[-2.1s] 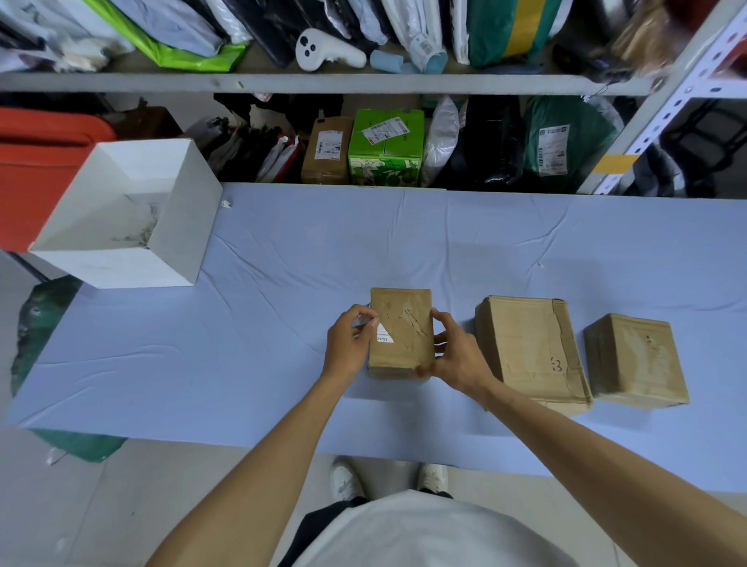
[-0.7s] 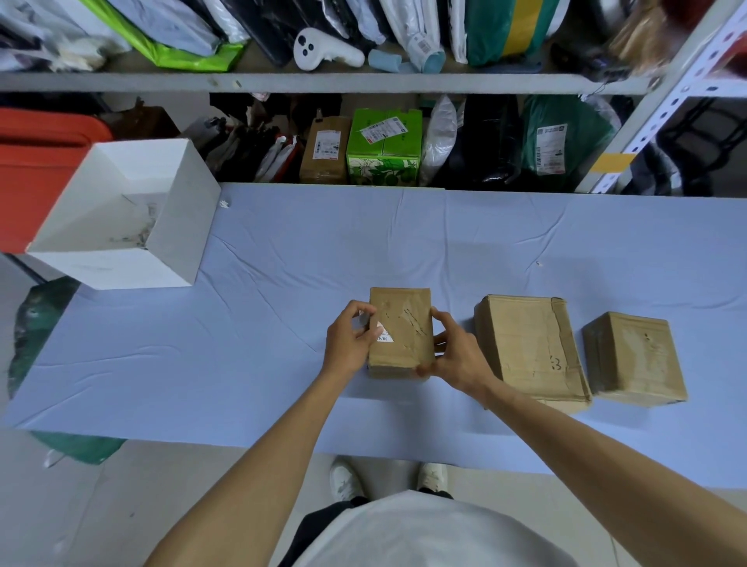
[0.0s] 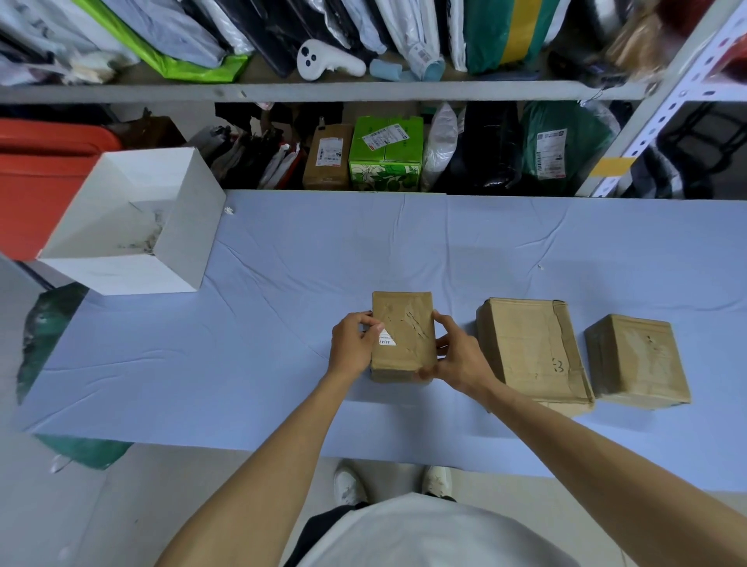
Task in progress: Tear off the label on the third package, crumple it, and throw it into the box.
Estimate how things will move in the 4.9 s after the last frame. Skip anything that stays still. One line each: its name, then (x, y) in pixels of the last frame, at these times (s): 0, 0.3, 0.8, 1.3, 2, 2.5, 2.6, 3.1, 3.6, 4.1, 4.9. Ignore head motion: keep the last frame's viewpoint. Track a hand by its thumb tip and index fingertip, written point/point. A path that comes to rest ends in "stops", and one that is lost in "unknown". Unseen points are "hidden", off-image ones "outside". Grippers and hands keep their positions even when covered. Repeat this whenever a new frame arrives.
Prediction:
white paper label: (385, 338) (385, 338) (385, 338) (385, 337) (383, 336) (355, 292) (353, 291) (345, 304) (362, 316) (361, 318) (367, 322)
left hand: (378, 325)/(376, 325) (379, 324)/(375, 328) (381, 326)/(379, 332) (380, 327)/(378, 332) (378, 320)/(378, 326) (350, 299)/(348, 295) (349, 301)/(343, 291) (355, 321)/(341, 296) (383, 348)/(366, 309) (384, 352)/(363, 311) (393, 360)/(372, 314)
right hand: (415, 375)/(430, 314) (416, 375)/(431, 315) (417, 375)/(430, 315) (415, 374)/(430, 315) (417, 376)/(430, 314) (415, 375)/(430, 314) (415, 375)/(430, 314) (411, 375)/(434, 307) (396, 364)/(436, 289) (425, 319)/(421, 295) (412, 322)/(435, 302)

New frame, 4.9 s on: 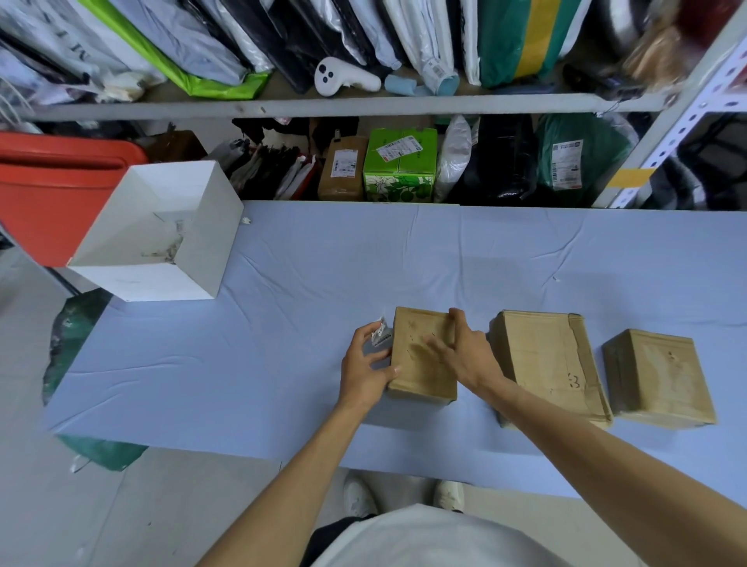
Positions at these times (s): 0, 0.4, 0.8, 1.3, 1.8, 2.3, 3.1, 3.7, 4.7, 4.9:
white paper label: (379, 333) (377, 327) (381, 327) (371, 326) (361, 314) (394, 325) (398, 326) (413, 311) (421, 294) (413, 294)
left hand: (404, 371)/(384, 325) (402, 366)/(381, 320) (408, 366)/(388, 320) (397, 361)/(374, 320) (368, 323)/(353, 303) (382, 310)/(380, 306) (400, 314)/(391, 302) (414, 303)/(409, 294) (418, 292)/(415, 289) (410, 290)/(407, 288)
right hand: (424, 333)/(447, 314) (432, 324)/(444, 317) (404, 347)/(449, 316) (427, 320)/(429, 304) (444, 331)/(447, 300) (402, 341)/(413, 293) (397, 352)/(411, 325) (414, 313)/(422, 310) (428, 292)/(414, 301) (426, 297)/(416, 284)

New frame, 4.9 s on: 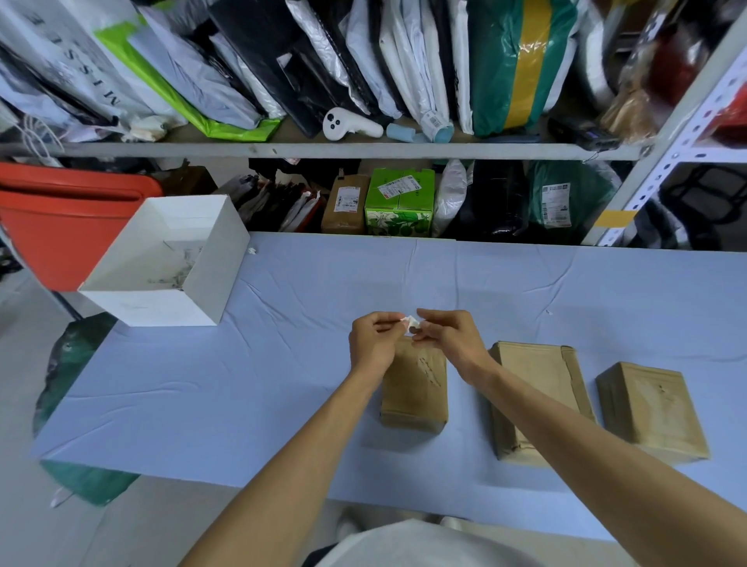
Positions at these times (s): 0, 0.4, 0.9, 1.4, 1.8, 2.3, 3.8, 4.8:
white paper label: (411, 324) (414, 327) (400, 324) (399, 329) (401, 325) (403, 325) (337, 309) hidden
left hand: (408, 319)/(404, 317) (410, 330)/(409, 323) (408, 326)/(399, 326) (404, 332)/(394, 330) (403, 331)/(401, 323) (400, 322)/(401, 322) (328, 304)/(333, 309) (105, 285)/(119, 285)
right hand: (423, 326)/(414, 314) (417, 318)/(422, 315) (407, 328)/(398, 327) (400, 335)/(400, 323) (407, 324)/(400, 322) (409, 318)/(405, 314) (338, 303)/(338, 300) (168, 278)/(153, 275)

